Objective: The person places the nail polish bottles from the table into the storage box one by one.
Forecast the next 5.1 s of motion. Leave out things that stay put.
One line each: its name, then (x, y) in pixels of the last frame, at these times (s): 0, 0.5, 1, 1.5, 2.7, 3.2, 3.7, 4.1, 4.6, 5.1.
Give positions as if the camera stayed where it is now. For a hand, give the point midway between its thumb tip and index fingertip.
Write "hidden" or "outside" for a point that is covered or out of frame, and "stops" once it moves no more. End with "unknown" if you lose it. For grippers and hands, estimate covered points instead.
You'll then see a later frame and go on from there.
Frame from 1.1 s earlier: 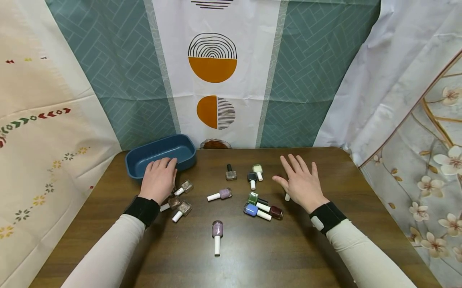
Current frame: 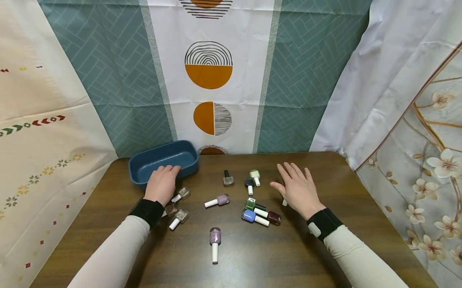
blue plastic storage box: (164, 162) (173, 161) (181, 161) (188, 160) (210, 161) (214, 162) (218, 162) (220, 162) stops
left hand: (174, 172) (183, 170) (190, 170) (198, 170) (218, 174) (222, 175) (225, 175) (227, 175) (228, 175) (215, 171)
right hand: (273, 175) (274, 176) (273, 177) (274, 178) (260, 175) (245, 171) (236, 172) stops

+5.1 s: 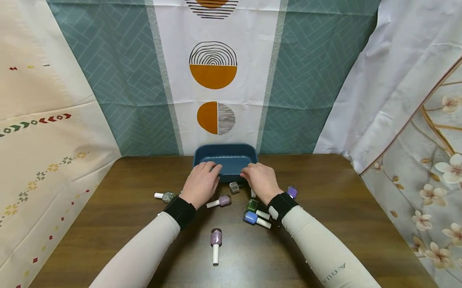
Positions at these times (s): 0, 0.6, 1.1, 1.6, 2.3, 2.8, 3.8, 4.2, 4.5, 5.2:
mauve nail polish bottle with white cap: (220, 202) (220, 202) (220, 202) (220, 202) (220, 202) (222, 202) (218, 187) (216, 174) (216, 164) (214, 161)
left hand: (218, 172) (200, 189) (205, 201) (208, 204) (209, 204) (210, 206) (206, 193) (204, 179) (205, 170) (204, 166)

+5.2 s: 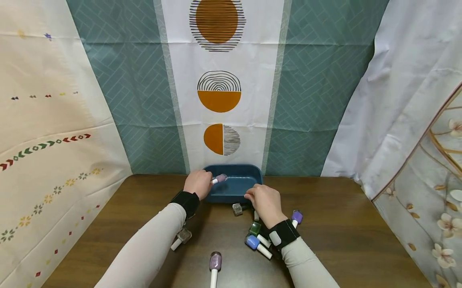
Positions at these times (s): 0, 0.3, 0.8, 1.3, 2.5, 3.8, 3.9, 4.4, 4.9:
mauve nail polish bottle with white cap: (218, 179) (219, 182) (222, 185) stops
left hand: (208, 183) (210, 185) (211, 187) (211, 187) (213, 188) (220, 189) (219, 191) (217, 214) (215, 245)

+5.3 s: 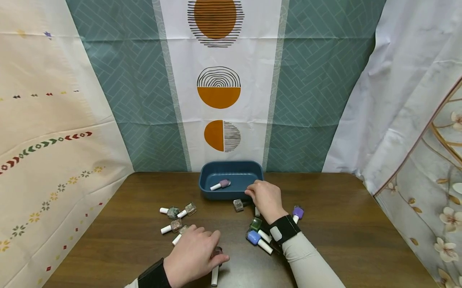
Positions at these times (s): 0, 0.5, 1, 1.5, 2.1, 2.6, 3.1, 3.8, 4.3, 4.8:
shimmery mauve nail polish bottle with white cap: (216, 266) (216, 266) (217, 261) (216, 259) (217, 259) (220, 257) (221, 252) (222, 227) (218, 205) (217, 193)
left hand: (220, 256) (221, 262) (219, 263) (215, 263) (209, 264) (210, 262) (212, 257) (215, 232) (212, 211) (211, 199)

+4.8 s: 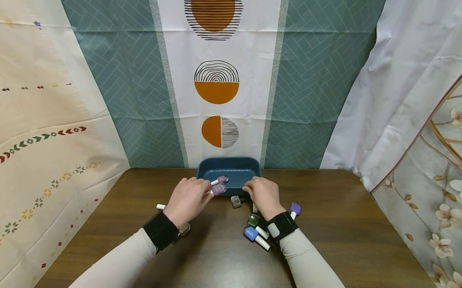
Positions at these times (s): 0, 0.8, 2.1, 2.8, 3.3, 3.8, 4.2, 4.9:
shimmery mauve nail polish bottle with white cap: (215, 190) (220, 173) (221, 179) stops
left hand: (209, 196) (214, 178) (215, 183) (214, 185) (214, 184) (213, 185) (214, 185) (215, 176)

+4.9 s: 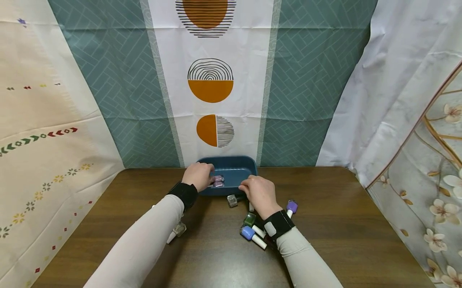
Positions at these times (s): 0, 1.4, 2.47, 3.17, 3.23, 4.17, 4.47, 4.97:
left hand: (211, 175) (206, 183) (187, 211) (179, 224) (178, 226) (175, 232) (176, 230) (172, 232)

